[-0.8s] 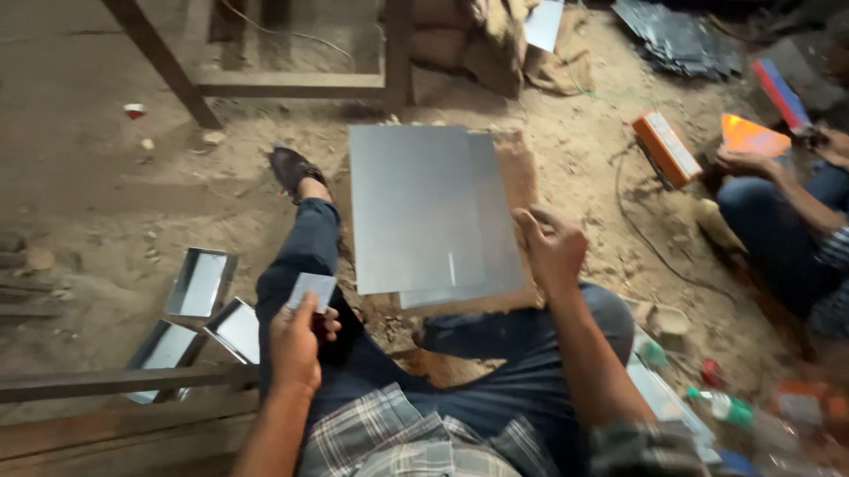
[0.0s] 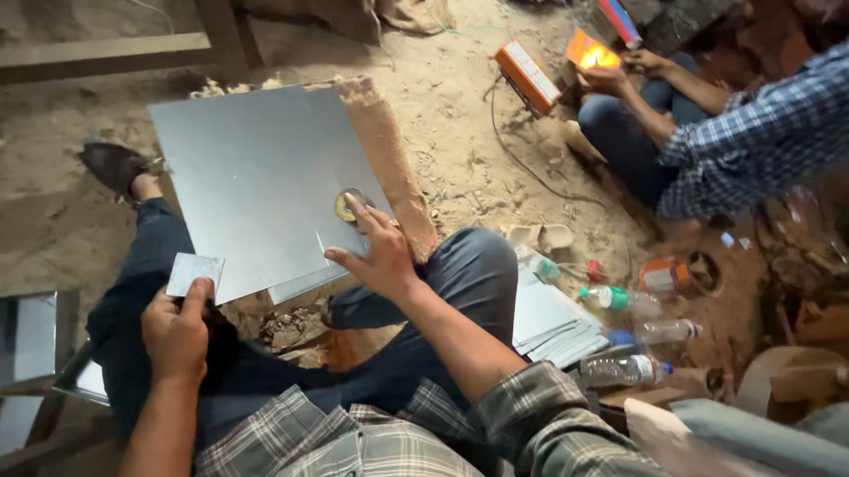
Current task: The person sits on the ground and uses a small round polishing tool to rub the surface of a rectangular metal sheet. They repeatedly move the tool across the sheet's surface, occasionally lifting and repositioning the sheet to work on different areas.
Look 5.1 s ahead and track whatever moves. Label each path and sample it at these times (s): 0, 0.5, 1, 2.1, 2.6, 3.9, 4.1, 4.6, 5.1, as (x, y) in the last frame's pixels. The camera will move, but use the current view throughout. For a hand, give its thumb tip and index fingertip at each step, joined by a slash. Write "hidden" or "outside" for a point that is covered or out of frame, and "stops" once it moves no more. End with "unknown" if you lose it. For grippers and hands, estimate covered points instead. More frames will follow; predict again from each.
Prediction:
large rectangular metal sheet: (249, 189) (243, 189) (239, 190) (280, 187) (265, 172) (291, 179) (296, 189) (291, 180) (292, 179)
small square metal piece: (195, 277) (204, 282) (204, 285) (253, 275) (246, 262) (275, 253) (283, 261) stops
small round yellow and silver tool: (352, 205) (348, 211) (345, 213) (367, 198) (354, 185) (367, 180) (372, 191) stops
left hand: (209, 282)/(213, 280) (214, 285)/(219, 284) (188, 283)/(207, 287) (246, 265)/(245, 273) (246, 264)/(245, 269) (267, 259)/(262, 261) (267, 259)/(264, 261) (261, 265)/(255, 267) (264, 267)/(256, 269)
right hand: (331, 259)/(358, 197) (324, 280)/(345, 202) (324, 279)/(342, 204) (337, 258)/(372, 191) (334, 236)/(362, 182) (335, 263)/(376, 169) (339, 264)/(377, 174) stops

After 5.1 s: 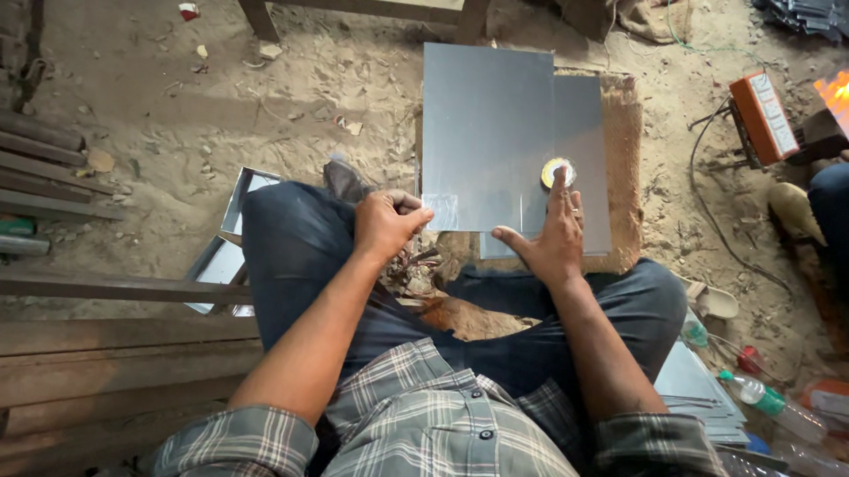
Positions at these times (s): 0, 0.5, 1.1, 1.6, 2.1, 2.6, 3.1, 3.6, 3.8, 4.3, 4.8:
left hand: (430, 210)/(421, 210) (441, 227)/(420, 203) (432, 224)/(423, 201) (431, 219)/(420, 206) (436, 226)/(413, 178) (438, 227)/(430, 187) (436, 228)/(428, 188) (439, 230)/(421, 179) (439, 230)/(409, 180) (434, 226)/(421, 195) (428, 230)/(414, 194)

